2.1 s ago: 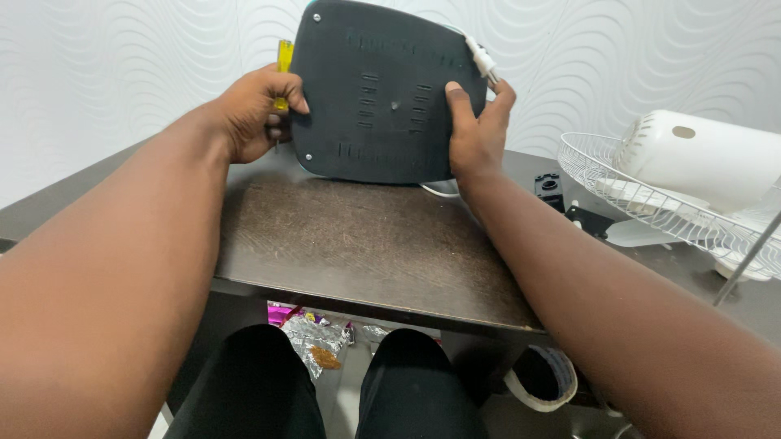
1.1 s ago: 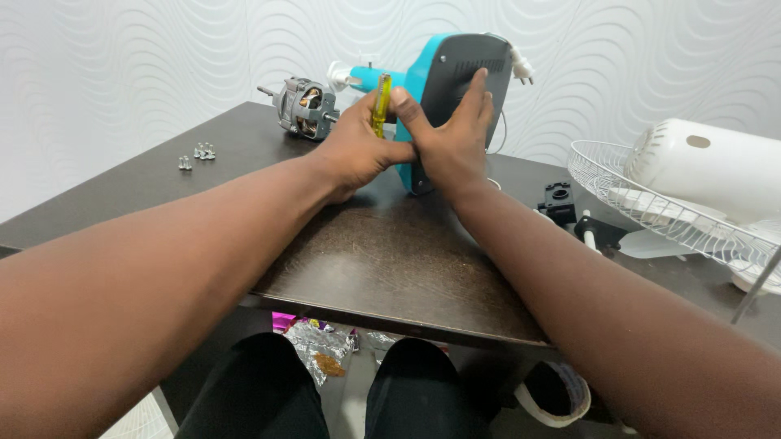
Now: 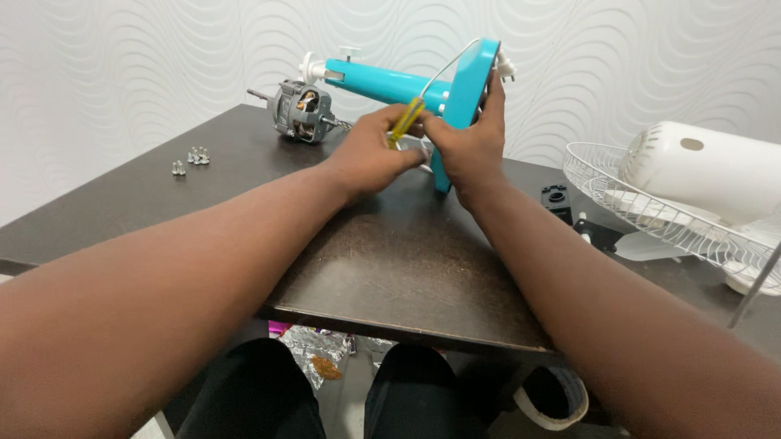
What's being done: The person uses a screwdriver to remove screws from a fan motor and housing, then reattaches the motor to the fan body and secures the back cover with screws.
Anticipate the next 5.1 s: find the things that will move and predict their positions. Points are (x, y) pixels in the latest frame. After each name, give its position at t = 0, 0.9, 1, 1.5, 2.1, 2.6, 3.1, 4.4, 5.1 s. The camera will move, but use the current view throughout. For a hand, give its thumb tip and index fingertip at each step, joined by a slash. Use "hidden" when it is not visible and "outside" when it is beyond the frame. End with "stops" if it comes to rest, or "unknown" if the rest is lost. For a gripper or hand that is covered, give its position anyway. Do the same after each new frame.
yellow screwdriver: (403, 126) (330, 42) (329, 38) (322, 32) (327, 37) (331, 37) (333, 38) (329, 27) (320, 24)
left hand: (422, 156)/(429, 121) (342, 59)/(327, 47) (339, 57)/(324, 46) (334, 49)/(321, 43) (338, 57)/(331, 38) (351, 57)/(331, 44) (340, 57)/(335, 34) (348, 55)/(321, 44) (335, 58)/(319, 46)
right hand: (429, 119)/(491, 66) (463, 120)/(474, 94) (463, 121)/(474, 96) (461, 121)/(474, 93) (460, 119)/(471, 94) (461, 118)/(474, 92) (460, 117)/(474, 89) (458, 120)/(481, 84) (368, 163)/(371, 99)

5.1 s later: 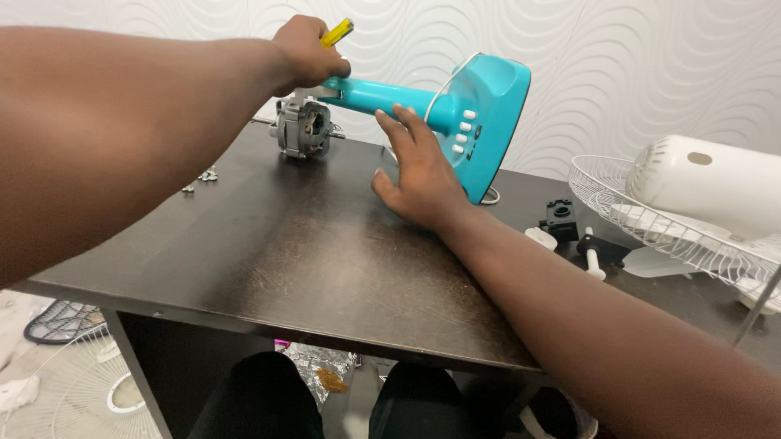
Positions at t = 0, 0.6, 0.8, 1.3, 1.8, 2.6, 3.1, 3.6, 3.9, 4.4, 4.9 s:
turquoise fan body with dark base plate: (466, 117) (468, 119) (464, 121) (468, 114) (465, 116) (468, 116) (464, 115) (461, 118) (447, 130) stops
yellow screwdriver: (331, 38) (330, 42) (328, 46) (324, 34) (329, 35) (338, 20) (307, 54) (290, 55) (252, 81) (180, 138) (171, 173)
white wing knob bolt: (348, 65) (346, 66) (343, 71) (341, 64) (342, 63) (353, 51) (324, 64) (311, 64) (279, 92) (225, 137) (217, 188)
left hand: (345, 71)/(329, 59) (346, 79)/(342, 57) (345, 81)/(342, 60) (350, 63)/(341, 56) (357, 76)/(325, 62) (350, 51)/(341, 55) (326, 62)/(314, 64) (315, 60)/(305, 64) (288, 100)/(281, 89) (225, 154)/(211, 136) (218, 193)/(195, 175)
right hand: (378, 177)/(381, 113) (387, 159)/(377, 77) (377, 154)/(377, 76) (374, 168)/(386, 84) (372, 168)/(385, 86) (375, 170)/(388, 87) (376, 169)/(385, 87) (374, 159)/(376, 93) (368, 155)/(371, 104) (270, 178)/(275, 161) (232, 190)/(224, 177)

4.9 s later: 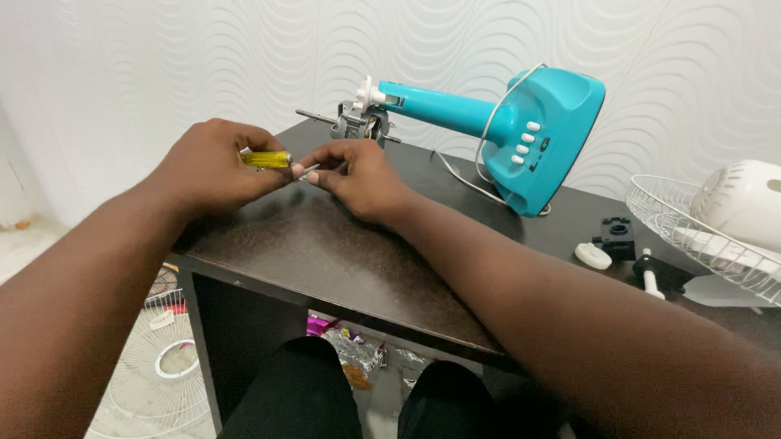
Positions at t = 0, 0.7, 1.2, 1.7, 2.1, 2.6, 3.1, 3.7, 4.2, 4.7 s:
turquoise fan body with dark base plate: (519, 128) (519, 128) (519, 128) (519, 128) (519, 128) (515, 104) (530, 101) (527, 101) (518, 90) (503, 109)
yellow screwdriver: (256, 159) (254, 170) (256, 149) (442, 116) (507, 96) (567, 61) (609, 61) (598, 58) (539, 68) (523, 150)
left hand: (295, 179)/(275, 161) (273, 194)/(252, 165) (284, 169)/(255, 147) (416, 133)/(413, 145) (453, 135)/(451, 140) (480, 164)/(476, 135) (527, 200)/(537, 120) (543, 194)/(537, 117) (524, 159)/(495, 106) (478, 139)/(463, 106)
right hand: (307, 177)/(300, 164) (305, 189)/(301, 137) (317, 155)/(316, 145) (429, 113)/(428, 129) (497, 97)/(503, 94) (544, 58)/(571, 57) (568, 82)/(605, 68) (558, 82)/(597, 67) (496, 90)/(542, 64) (571, 84)/(547, 104)

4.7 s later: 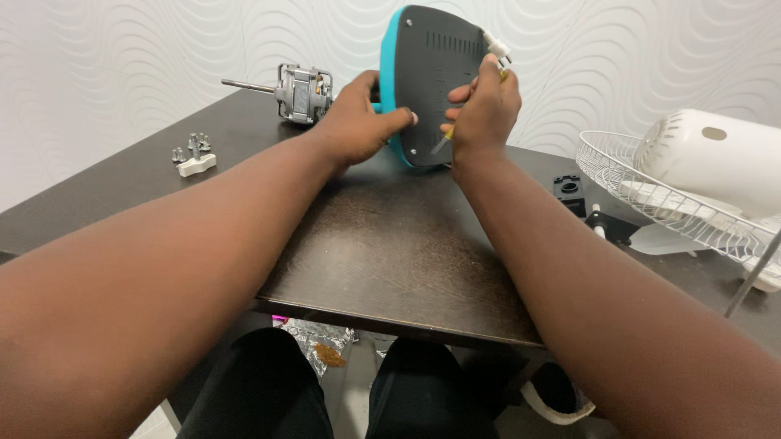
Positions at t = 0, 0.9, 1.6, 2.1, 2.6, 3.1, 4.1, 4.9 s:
turquoise fan body with dark base plate: (430, 85) (404, 87) (412, 90) (401, 94) stops
yellow screwdriver: (454, 127) (427, 129) (408, 123) (382, 138) (378, 145) (379, 160) (373, 160) (377, 153)
small silver screw: (414, 151) (414, 151) (414, 151) (414, 151) (414, 151) (414, 151) (341, 158) (338, 158)
left hand: (409, 118)/(393, 84) (360, 124)/(354, 77) (375, 108)/(370, 76) (353, 88)/(359, 95) (345, 108)/(350, 121) stops
right hand: (494, 58)/(474, 79) (456, 73)/(442, 103) (427, 71)/(422, 106) (371, 115)/(392, 123) (359, 149)/(366, 143) (361, 163)/(370, 152) (344, 161)/(377, 161) (351, 153)/(378, 162)

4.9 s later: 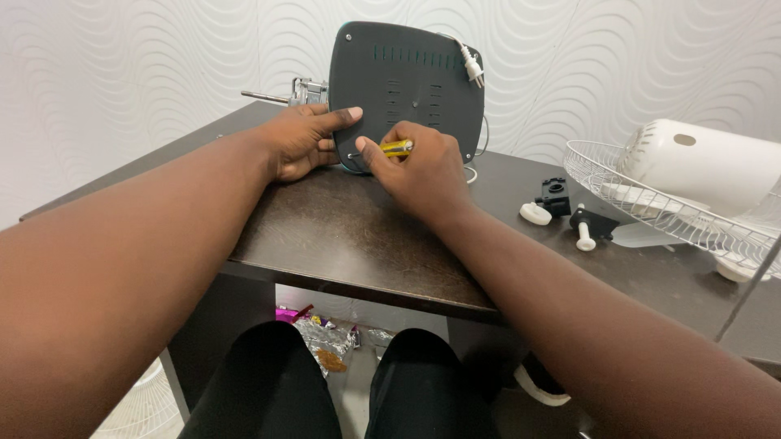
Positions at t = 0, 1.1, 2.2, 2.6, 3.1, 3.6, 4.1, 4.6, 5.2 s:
yellow screwdriver: (387, 149) (372, 157) (375, 152) (375, 160) (377, 155) (383, 156) (375, 159) (387, 152) (392, 149)
left hand: (357, 109)/(360, 119) (355, 110)/(358, 120) (355, 109)/(358, 120) (356, 109)/(359, 119) (355, 109)/(357, 120) (343, 127)/(313, 109) (340, 171)/(344, 151) (347, 167)/(335, 156) (352, 164)/(338, 151)
right hand: (362, 148)/(387, 158) (356, 164)/(359, 154) (361, 161)/(361, 148) (359, 167)/(358, 153) (361, 161)/(368, 150) (357, 153)/(372, 153) (362, 170)/(361, 152) (368, 157)/(377, 151) (372, 154)/(380, 148)

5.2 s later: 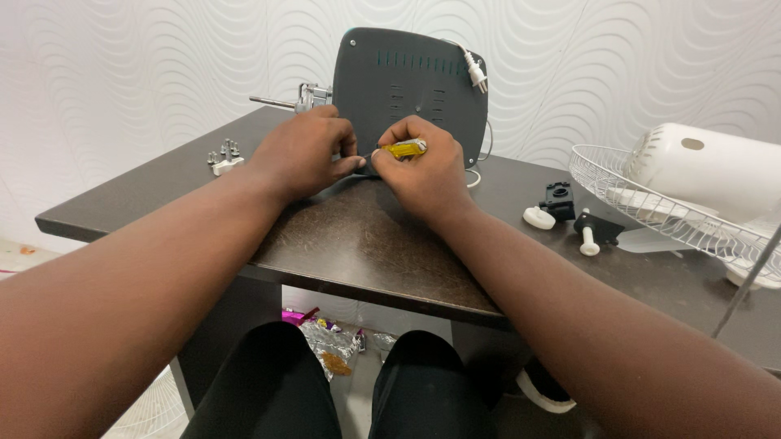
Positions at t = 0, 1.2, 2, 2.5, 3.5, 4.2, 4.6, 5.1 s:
yellow screwdriver: (398, 150) (400, 150) (400, 150) (399, 150) (383, 156) (383, 157) (381, 158) (392, 150)
small silver screw: (362, 159) (364, 159) (361, 161) (361, 158) (220, 105) (212, 143) (210, 146) hidden
left hand: (358, 165)/(345, 151) (360, 167)/(347, 153) (355, 167)/(352, 156) (357, 165)/(346, 153) (216, 107)/(212, 106) (208, 142)/(210, 141) (207, 145)/(208, 144) (262, 91)/(257, 83)
right hand: (379, 155)/(387, 148) (380, 153)/(388, 149) (381, 153)/(388, 151) (378, 153)/(387, 151) (361, 164)/(370, 161) (361, 168)/(369, 164) (360, 169)/(368, 165) (370, 154)/(377, 149)

